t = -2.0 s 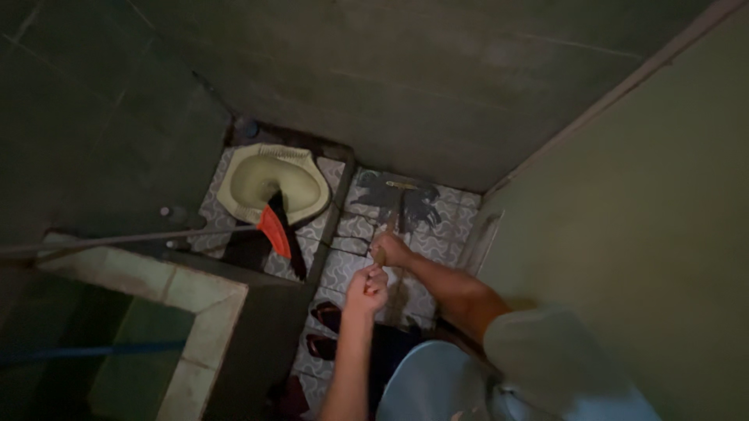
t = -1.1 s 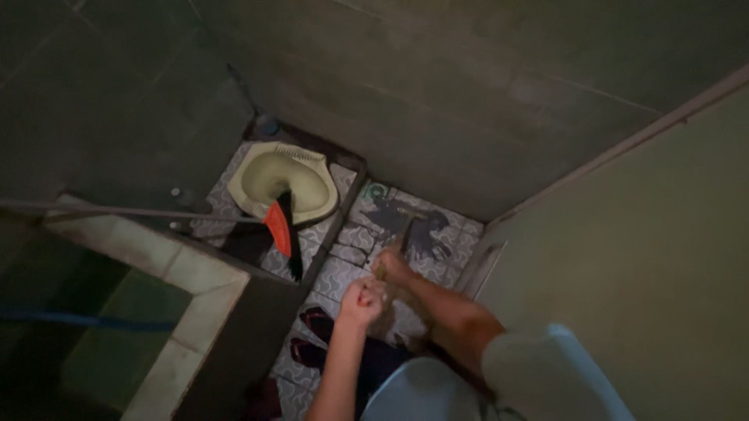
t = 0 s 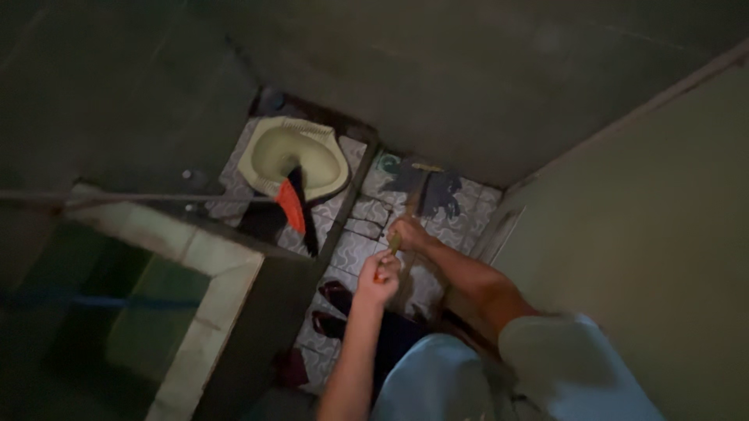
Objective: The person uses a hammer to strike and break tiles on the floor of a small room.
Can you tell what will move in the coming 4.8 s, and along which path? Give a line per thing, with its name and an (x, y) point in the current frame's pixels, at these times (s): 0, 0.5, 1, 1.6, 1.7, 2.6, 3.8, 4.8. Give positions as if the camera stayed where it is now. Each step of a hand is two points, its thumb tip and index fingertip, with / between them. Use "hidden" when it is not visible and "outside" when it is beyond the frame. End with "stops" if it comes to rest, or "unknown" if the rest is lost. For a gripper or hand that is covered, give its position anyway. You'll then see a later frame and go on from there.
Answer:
gray string mop with wooden handle: (417, 196) (418, 191) (412, 213) (413, 216) (416, 216) (412, 211) (412, 215) (412, 186)
left hand: (386, 249)/(383, 257) (384, 251)/(380, 257) (379, 266)/(374, 274) (379, 263)/(374, 269) (381, 265)/(381, 267) (387, 268)/(382, 278) (384, 271)/(382, 278) (398, 240)/(395, 246)
right hand: (388, 242)/(392, 238) (388, 242)/(389, 238) (379, 260)/(386, 259) (380, 261)/(390, 257) (382, 261)/(391, 257) (384, 262)/(391, 258) (411, 232)/(394, 236) (398, 206)/(397, 208)

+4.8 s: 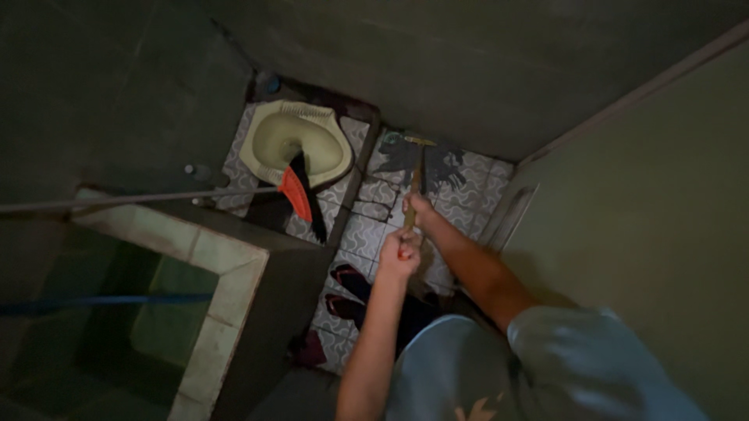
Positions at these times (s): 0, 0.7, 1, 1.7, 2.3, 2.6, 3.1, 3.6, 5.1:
gray string mop with wooden handle: (418, 172) (416, 199) (422, 194) (420, 192) (423, 175) (420, 177) (419, 190) (418, 200) (421, 180)
left hand: (407, 230)/(404, 236) (393, 255)/(392, 258) (410, 261)/(409, 264) (410, 249)/(406, 256) (412, 237)/(410, 246) (410, 226)/(410, 231) (402, 250)/(401, 258) (403, 258)/(404, 263) (399, 250)/(399, 257)
right hand: (404, 193)/(403, 195) (395, 218)/(397, 222) (406, 219)/(407, 223) (408, 209)/(408, 215) (416, 198)/(411, 202) (413, 190)/(409, 196) (409, 210)/(406, 212) (407, 215)/(405, 222) (406, 201)/(406, 208)

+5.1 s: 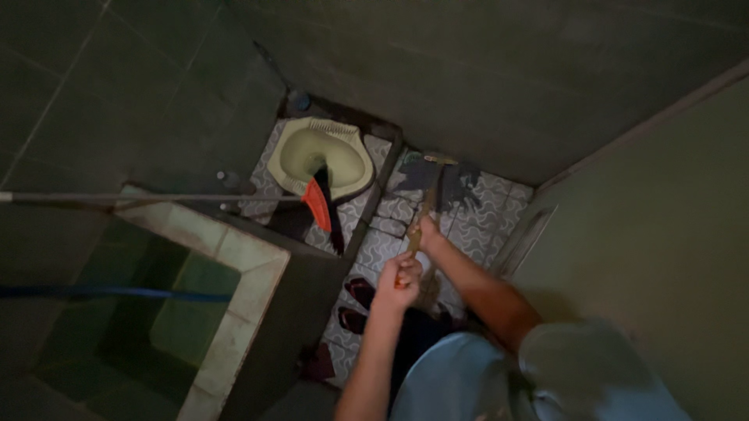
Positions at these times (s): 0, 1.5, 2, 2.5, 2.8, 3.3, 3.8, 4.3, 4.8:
gray string mop with wooden handle: (432, 191) (432, 208) (434, 212) (431, 203) (440, 194) (450, 190) (469, 206) (459, 197) (466, 202)
left hand: (406, 254)/(404, 260) (402, 266)/(400, 269) (394, 262)/(393, 262) (397, 267)/(399, 266) (408, 259)/(413, 264) (423, 252)/(421, 254) (426, 258)/(422, 262) (421, 252)/(418, 257) (431, 247)/(427, 254)
right hand: (418, 211)/(417, 218) (413, 226)/(413, 233) (416, 227)/(415, 232) (415, 223)/(412, 231) (427, 214)/(424, 226) (441, 207)/(434, 216) (448, 223)/(445, 227) (445, 209)/(436, 220) (448, 214)/(445, 221)

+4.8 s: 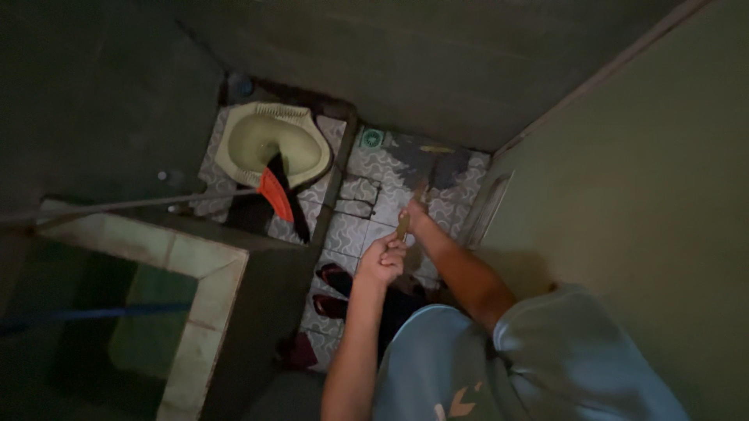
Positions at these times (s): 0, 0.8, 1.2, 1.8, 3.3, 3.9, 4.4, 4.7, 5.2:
gray string mop with wooden handle: (425, 181) (404, 180) (439, 180) (442, 183) (394, 186) (435, 200) (405, 199) (396, 195) (403, 188)
left hand: (394, 233)/(392, 241) (390, 235)/(386, 245) (398, 235)/(392, 246) (395, 238)/(390, 248) (367, 246)/(365, 256) (379, 250)/(375, 259) (382, 257)/(382, 261) (386, 256)/(384, 260) (386, 252)/(388, 249)
right hand: (408, 194)/(406, 202) (393, 198)/(392, 201) (417, 199)/(412, 204) (416, 202)/(412, 208) (380, 207)/(376, 211) (406, 213)/(402, 219) (393, 208)/(389, 217) (392, 209)/(387, 215) (401, 201)/(392, 210)

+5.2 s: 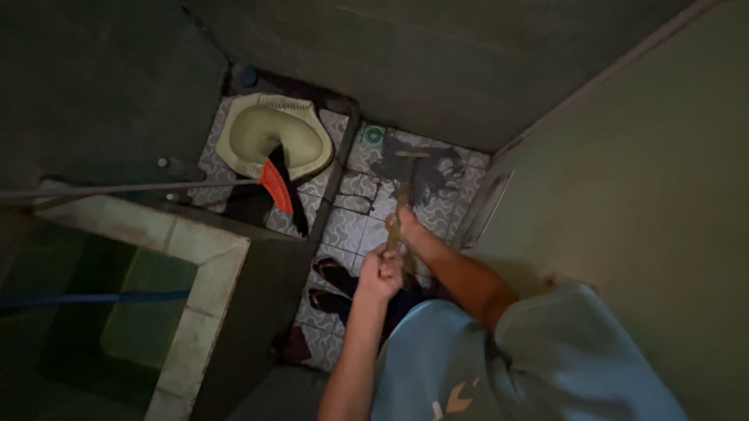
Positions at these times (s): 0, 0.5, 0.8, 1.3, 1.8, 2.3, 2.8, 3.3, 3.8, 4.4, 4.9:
gray string mop with wooden handle: (406, 185) (404, 175) (398, 186) (406, 194) (397, 190) (396, 198) (402, 187) (386, 193) (385, 191) (403, 187) (398, 185)
left hand: (388, 247)/(391, 244) (389, 243)/(389, 250) (388, 245)/(387, 252) (382, 254)/(382, 260) (384, 254)/(387, 256) (391, 251)/(391, 255) (384, 248)/(386, 250) (354, 254)/(355, 261) (359, 250)/(363, 257) (376, 242)/(378, 248) (367, 241)/(370, 245)
right hand: (403, 198)/(393, 207) (397, 200)/(391, 205) (393, 202)/(389, 212) (398, 204)/(390, 216) (391, 211)/(383, 215) (398, 202)/(389, 216) (394, 201)/(388, 208) (368, 212)/(366, 215) (370, 211)/(370, 214) (387, 202)/(384, 209) (377, 202)/(378, 205)

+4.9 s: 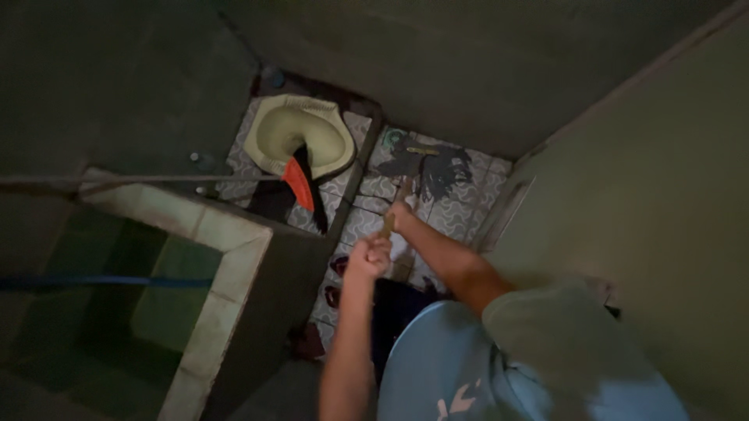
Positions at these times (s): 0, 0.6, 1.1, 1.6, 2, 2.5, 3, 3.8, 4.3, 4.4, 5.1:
gray string mop with wooden handle: (410, 180) (412, 210) (415, 188) (409, 188) (407, 192) (410, 172) (411, 189) (414, 180) (407, 212) (410, 207) (415, 215)
left hand: (376, 232)/(378, 236) (398, 256)/(399, 254) (402, 237)/(406, 237) (384, 242)/(391, 226) (384, 245)/(379, 235) (393, 254)/(394, 259) (375, 218)/(374, 232) (378, 240)/(378, 253) (349, 242)/(356, 251) (361, 243)/(364, 255) (355, 253)/(363, 265)
right hand: (389, 197)/(390, 200) (398, 216)/(398, 220) (409, 203)/(402, 207) (400, 217)/(398, 200) (398, 220)/(391, 210) (404, 221)/(393, 214) (376, 211)/(389, 214) (388, 223)/(389, 218) (374, 244)/(375, 241) (377, 242)/(380, 237) (379, 249)/(382, 246)

